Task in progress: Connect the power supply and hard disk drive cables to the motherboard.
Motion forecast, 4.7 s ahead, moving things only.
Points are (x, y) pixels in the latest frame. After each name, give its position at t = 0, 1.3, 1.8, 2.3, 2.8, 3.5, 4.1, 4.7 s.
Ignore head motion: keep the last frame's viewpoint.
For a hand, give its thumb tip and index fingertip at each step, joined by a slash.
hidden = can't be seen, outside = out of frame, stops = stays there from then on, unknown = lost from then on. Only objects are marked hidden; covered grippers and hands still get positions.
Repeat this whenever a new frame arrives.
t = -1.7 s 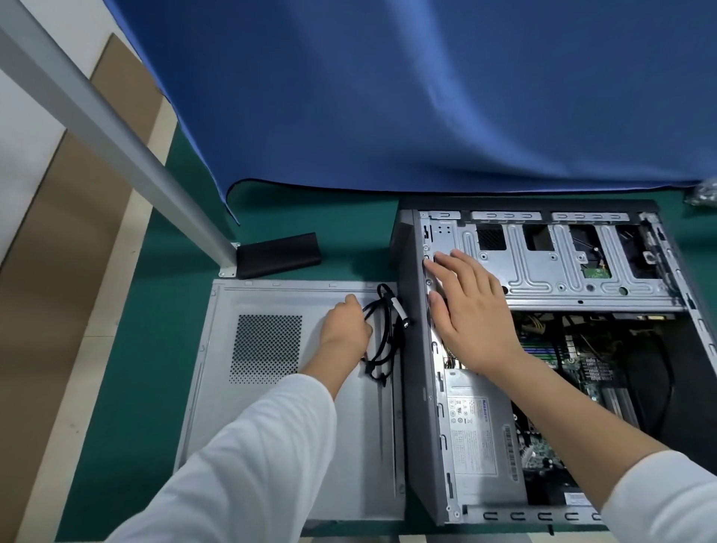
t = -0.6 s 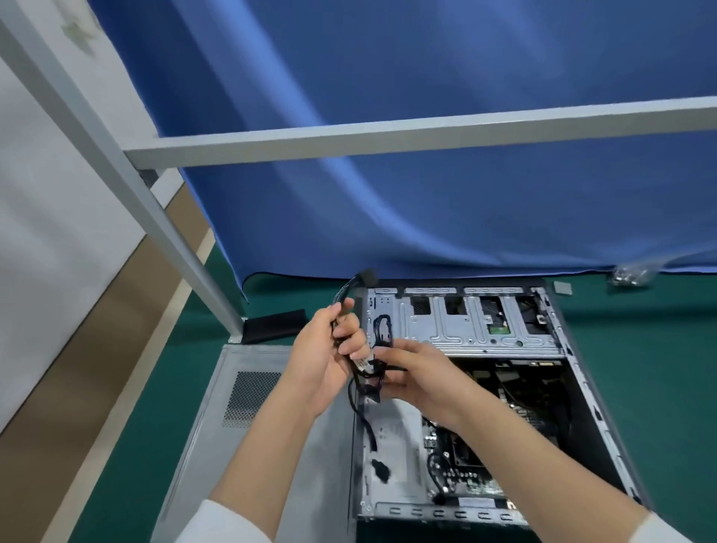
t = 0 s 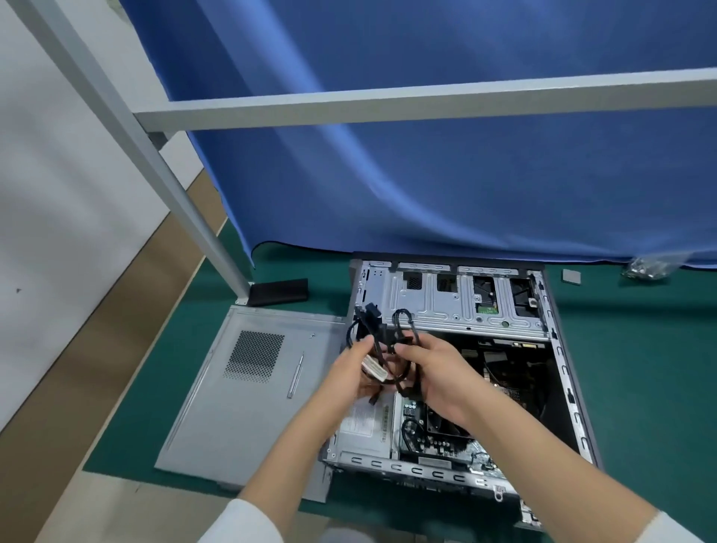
black coiled drive power cable: (400, 345) (439, 304) (429, 287) (403, 294) (408, 291) stops
black SATA data cable with white tag: (370, 358) (315, 335) (279, 363) (305, 363) (349, 351) (467, 457) (481, 432) (479, 417)
left hand: (372, 337)/(391, 352) (319, 328)/(321, 324) (287, 295)/(298, 299) (284, 294)/(300, 291) (328, 299)/(343, 296) (424, 373)/(413, 380) (404, 368)/(398, 383) (403, 368)/(396, 383)
right hand: (392, 348)/(386, 343) (439, 301)/(445, 293) (431, 288)/(423, 279) (413, 299)/(411, 301) (398, 317)/(391, 302) (489, 408)/(491, 397) (511, 381)/(528, 370) (528, 393)/(519, 376)

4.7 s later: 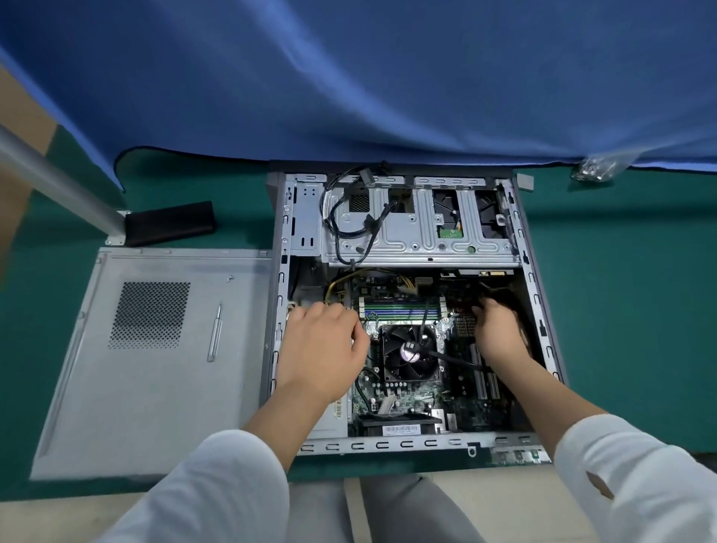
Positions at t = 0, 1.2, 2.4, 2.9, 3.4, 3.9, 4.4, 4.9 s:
black SATA data cable with white tag: (443, 357) (444, 337) (442, 346) (403, 360) (404, 355) (417, 341) (410, 344) (408, 337)
right hand: (488, 320)/(477, 301) (474, 314)/(471, 322) (477, 319)/(471, 324) (438, 333)/(434, 333) (419, 361)/(406, 340) (437, 341)/(432, 330) (445, 326)/(440, 301) (477, 324)/(451, 286)

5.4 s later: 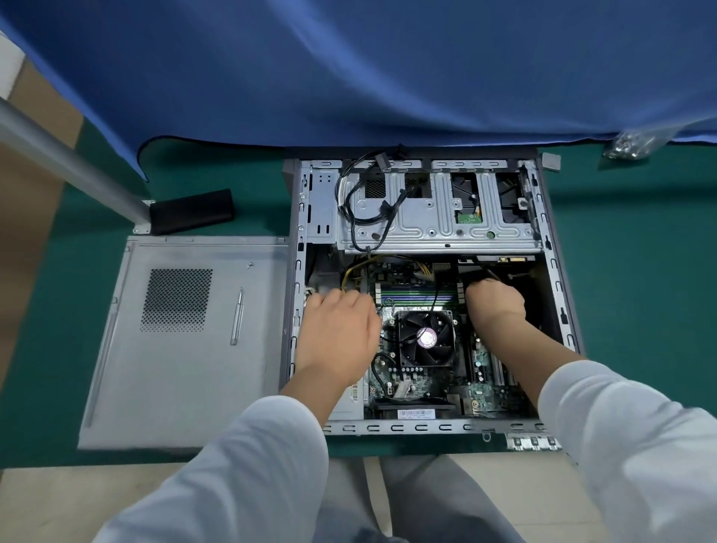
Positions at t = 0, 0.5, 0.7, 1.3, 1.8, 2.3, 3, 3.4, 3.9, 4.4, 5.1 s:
black SATA data cable with white tag: (423, 324) (419, 326) (419, 325) (420, 328) (420, 328) (419, 327) (424, 327) (431, 325) (422, 332) (417, 333) (416, 337)
right hand: (490, 305)/(477, 303) (482, 299)/(473, 299) (486, 299)/(475, 299) (492, 303)/(479, 304) (487, 298)/(479, 302) (489, 299)/(479, 303) (467, 291)/(472, 297) (480, 307)/(479, 305) (499, 303)/(481, 291) (487, 303)/(472, 306) (498, 302)/(483, 295)

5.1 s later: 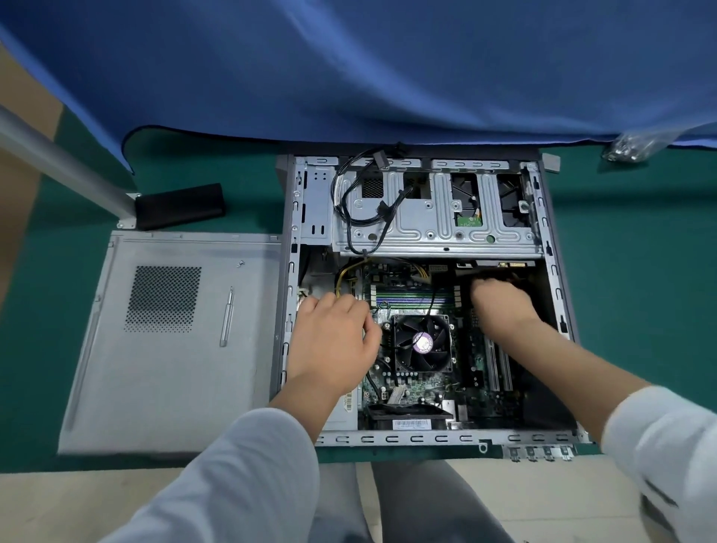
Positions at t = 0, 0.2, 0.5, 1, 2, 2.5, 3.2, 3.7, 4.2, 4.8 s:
right hand: (496, 306)/(481, 298) (506, 330)/(496, 313) (497, 336)/(485, 315) (496, 307)/(480, 298) (500, 303)/(483, 298) (502, 301)/(483, 300) (498, 300)/(481, 303) (496, 301)/(477, 298) stops

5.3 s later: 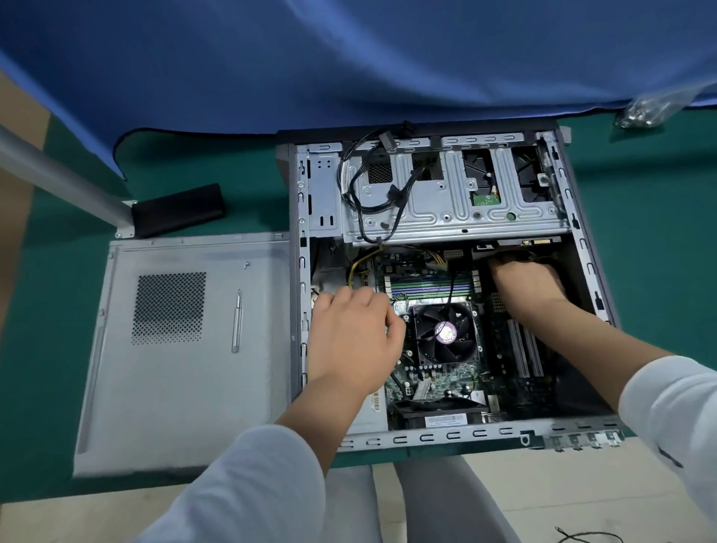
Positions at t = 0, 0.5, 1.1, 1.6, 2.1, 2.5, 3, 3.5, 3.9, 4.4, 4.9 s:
black SATA data cable with white tag: (431, 336) (426, 335) (415, 329) stops
right hand: (523, 285)/(503, 280) (512, 277)/(496, 275) (503, 275)/(487, 268) (497, 275)/(491, 265) (486, 280)/(486, 274) (511, 268)/(501, 264) (515, 270)/(504, 263) (501, 272)/(489, 265) (491, 275)/(479, 262) (505, 275)/(493, 268) (505, 274)/(491, 267)

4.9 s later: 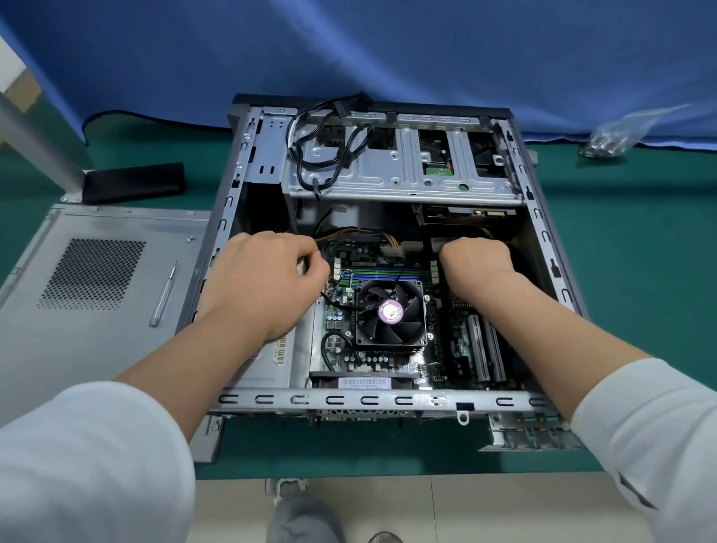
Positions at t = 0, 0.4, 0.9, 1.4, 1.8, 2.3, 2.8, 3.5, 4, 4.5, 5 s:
black SATA data cable with white tag: (354, 309) (355, 308) (355, 307) (354, 306) (354, 307) (353, 306) (354, 305) (354, 307) (400, 278) (405, 286) (406, 286)
left hand: (313, 245)/(304, 275) (313, 245)/(305, 275) (314, 246)/(308, 271) (313, 245)/(308, 274) (314, 247)/(307, 274) (313, 248)/(308, 272) (314, 247)/(306, 270) (316, 245)/(312, 268) (390, 268)/(393, 259) (399, 280)/(389, 286) (399, 280)/(389, 284)
right hand: (465, 264)/(451, 260) (456, 263)/(446, 263) (476, 249)/(458, 250) (470, 266)/(457, 263) (463, 272)/(449, 262) (456, 259)/(443, 257) (452, 262)/(446, 260) (466, 257)/(455, 256) (465, 256)/(448, 256) (463, 265)/(457, 266) (460, 263)/(454, 268)

